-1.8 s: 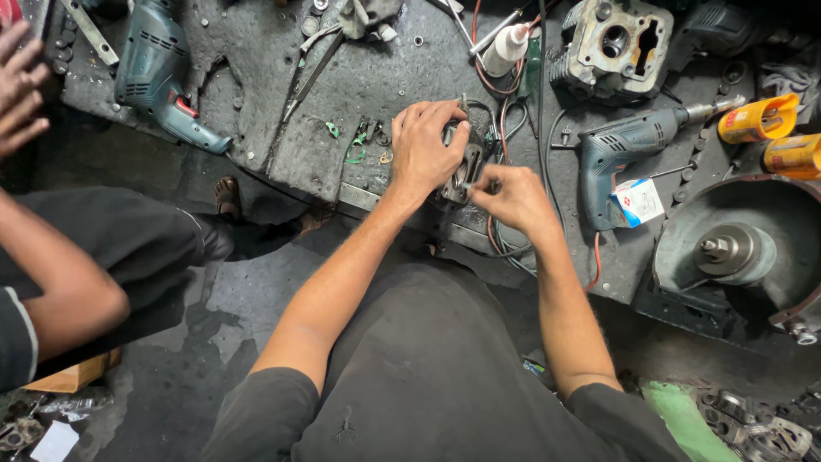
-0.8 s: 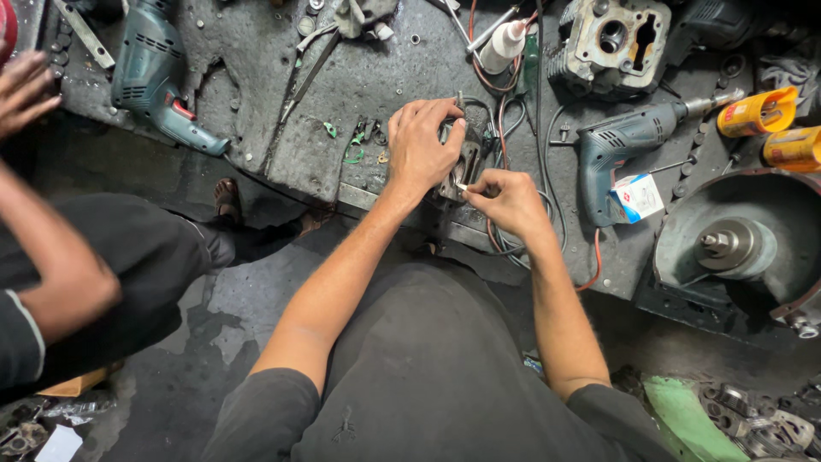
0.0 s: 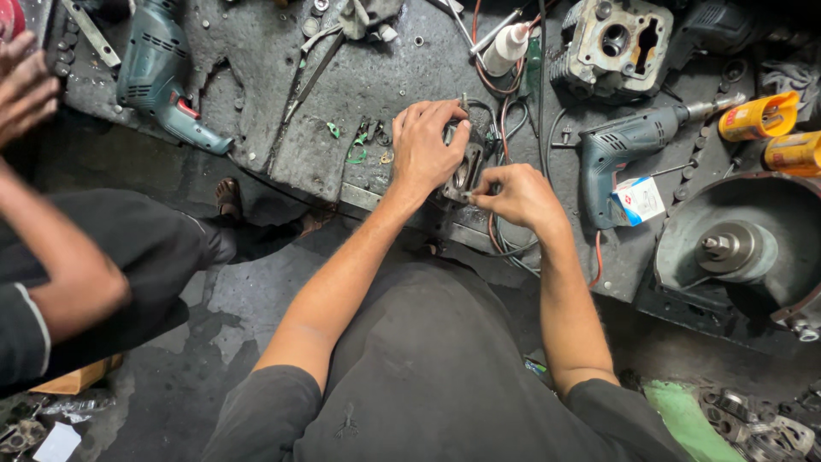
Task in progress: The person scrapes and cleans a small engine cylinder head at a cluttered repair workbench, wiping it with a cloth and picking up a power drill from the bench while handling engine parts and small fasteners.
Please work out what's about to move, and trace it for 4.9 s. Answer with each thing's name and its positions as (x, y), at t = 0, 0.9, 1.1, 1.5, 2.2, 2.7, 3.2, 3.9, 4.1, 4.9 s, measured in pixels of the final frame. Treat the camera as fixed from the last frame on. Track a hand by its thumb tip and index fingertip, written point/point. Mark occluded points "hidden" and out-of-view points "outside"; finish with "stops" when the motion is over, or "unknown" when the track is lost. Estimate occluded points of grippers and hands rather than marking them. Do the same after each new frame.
small finned engine cylinder head: (458, 166) (458, 167) (459, 167) (455, 168) (455, 166) (454, 167) (441, 161) (445, 160) (446, 160) (455, 161)
small flat metal scraper blade: (470, 194) (476, 169) (487, 149) (472, 168) (476, 159) (467, 161) (463, 166) (462, 161) (463, 157) (479, 150)
left hand: (464, 126)/(460, 113) (465, 125)/(461, 113) (465, 125)/(461, 113) (462, 125)/(458, 113) (460, 124)/(457, 113) (456, 121)/(454, 114) (439, 115)/(437, 110) (442, 113)/(441, 109) (442, 113)/(440, 109) (456, 116)/(452, 110)
right hand: (475, 198)/(480, 191) (483, 179)/(487, 173) (491, 162)/(495, 159) (475, 174)/(482, 169) (482, 169)/(485, 164) (479, 174)/(472, 164) (469, 170)/(470, 160) (469, 165)/(471, 157) (467, 161)/(471, 155) (480, 157)/(486, 151)

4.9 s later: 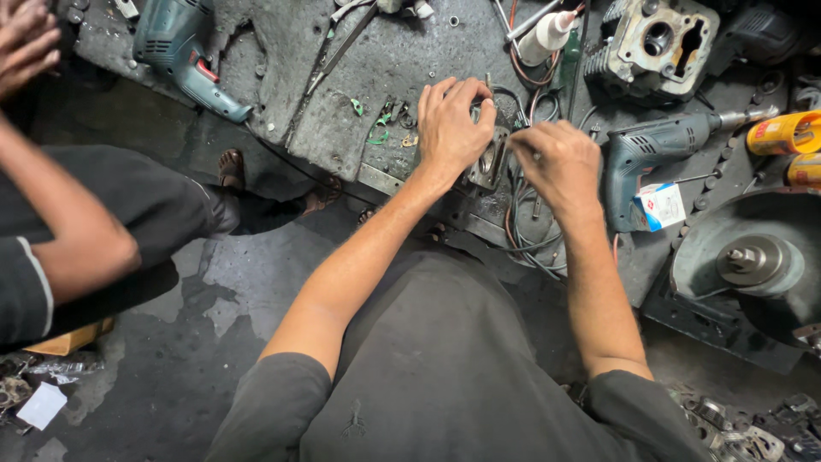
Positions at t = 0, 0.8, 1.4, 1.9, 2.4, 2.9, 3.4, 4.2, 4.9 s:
small flat metal scraper blade: (509, 141) (505, 146) (503, 150) (495, 160) (493, 162) (506, 153) (506, 160) (505, 151) (499, 166)
left hand: (489, 103)/(485, 97) (495, 105)/(489, 98) (495, 106)/(490, 99) (493, 106)/(487, 100) (494, 107)/(489, 103) (503, 111)/(495, 103) stops
right hand: (509, 148)/(516, 143) (506, 154)/(513, 148) (506, 162)/(510, 154) (495, 171)/(498, 162) (501, 162)/(507, 155) (508, 159)/(514, 152) (507, 164)/(512, 156) (508, 159)/(511, 151) (503, 172)/(508, 162)

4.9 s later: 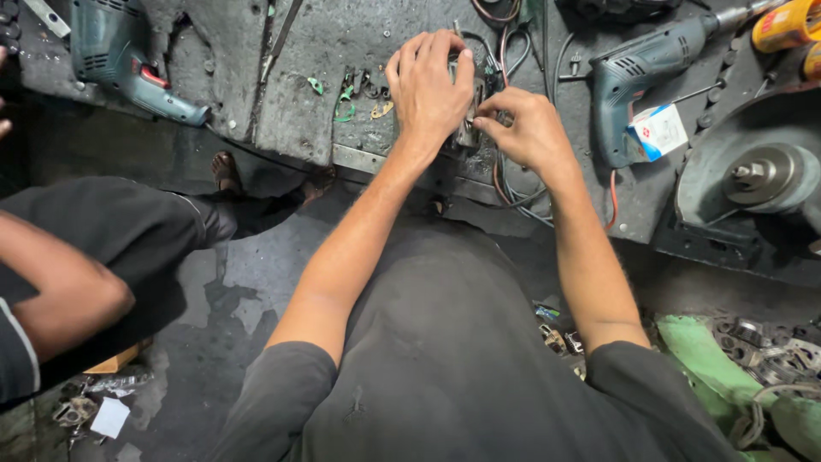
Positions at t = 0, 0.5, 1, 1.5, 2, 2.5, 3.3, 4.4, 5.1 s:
small finned engine cylinder head: (459, 115) (461, 112) (459, 112) (456, 114) (457, 111) (458, 114) (462, 114) (420, 105) (467, 141)
small flat metal scraper blade: (472, 119) (474, 124) (475, 125) (473, 125) (477, 110) (474, 117) hidden (519, 132) (533, 79)
left hand: (465, 54)/(456, 49) (467, 53)/(457, 49) (462, 53)/(455, 48) (459, 54)/(452, 49) (460, 53)/(451, 47) (461, 53)/(452, 49) (469, 55)/(459, 48) (390, 49)/(387, 37) (458, 197)/(454, 159)
right hand: (478, 125)/(482, 113) (482, 131)/(483, 118) (483, 141)/(483, 131) (478, 127)/(480, 114) (486, 125)/(487, 113) (483, 125)/(479, 114) (491, 120)/(489, 112) (499, 150)/(495, 134) (524, 92)/(537, 72)

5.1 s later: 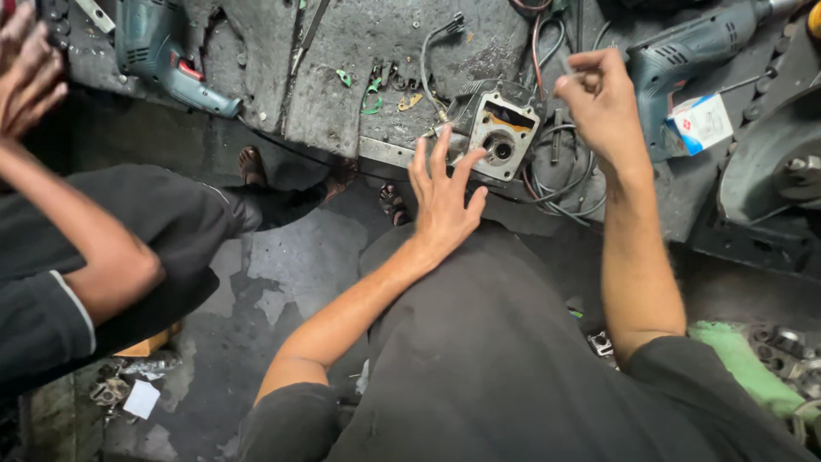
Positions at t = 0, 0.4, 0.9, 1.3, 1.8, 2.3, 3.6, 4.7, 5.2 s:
small flat metal scraper blade: (567, 68) (512, 147) (500, 157) (497, 157) (507, 149) (503, 154) (496, 137) (505, 150) (508, 145)
left hand: (485, 190)/(483, 150) (484, 196)/(493, 89) (485, 199)/(495, 91) (482, 199)/(491, 91) (485, 196)/(491, 90) (489, 194)/(493, 91) (487, 196)/(485, 80) (480, 194)/(479, 81) (483, 196)/(494, 94)
right hand: (557, 82)/(571, 61) (517, 167)/(517, 150) (513, 166)/(513, 155) (508, 166)/(509, 157) (512, 161)/(513, 154) (510, 163)/(511, 155) (506, 147)/(502, 140) (511, 150)/(511, 142) (520, 158)/(524, 153)

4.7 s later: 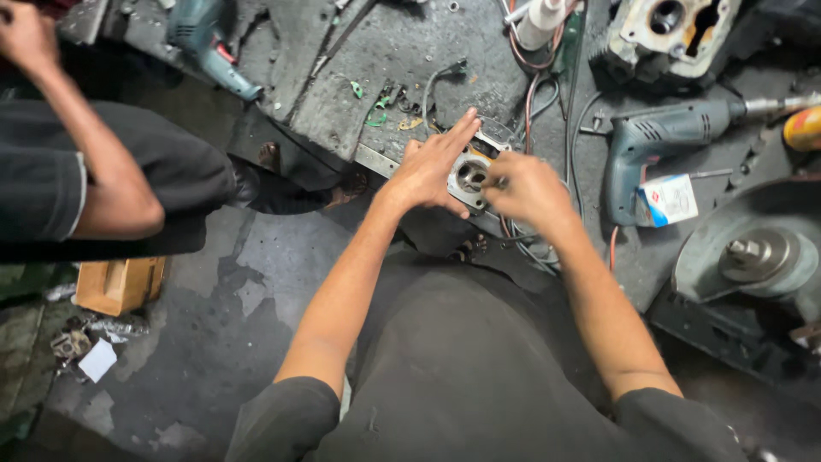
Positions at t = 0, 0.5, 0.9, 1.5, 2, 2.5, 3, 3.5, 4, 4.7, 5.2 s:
small finned engine cylinder head: (473, 167) (480, 171) (481, 176) (481, 180) (480, 178) (479, 178) (452, 164) (443, 159) (480, 182) (481, 188) (482, 196)
small flat metal scraper blade: (485, 185) (488, 180) (490, 191) (484, 191) (491, 205) (487, 192) (533, 217) (488, 196) (492, 209) stops
left hand: (457, 222)/(473, 118) (458, 224)/(485, 133) (491, 148)/(506, 131) (492, 154)/(505, 136) (493, 150)/(506, 133) (495, 146)/(509, 127) (434, 137)/(427, 123) (444, 126)/(429, 113) (501, 160)/(505, 133) (502, 162)/(506, 151) (505, 164)/(507, 152)
right hand: (490, 186)/(492, 179) (497, 194)/(502, 191) (487, 204)/(492, 205) (477, 204)/(484, 205) (500, 224)/(498, 218) (492, 212)/(490, 207) (529, 228)/(538, 207) (483, 208)/(497, 187) (494, 215)/(503, 213) stops

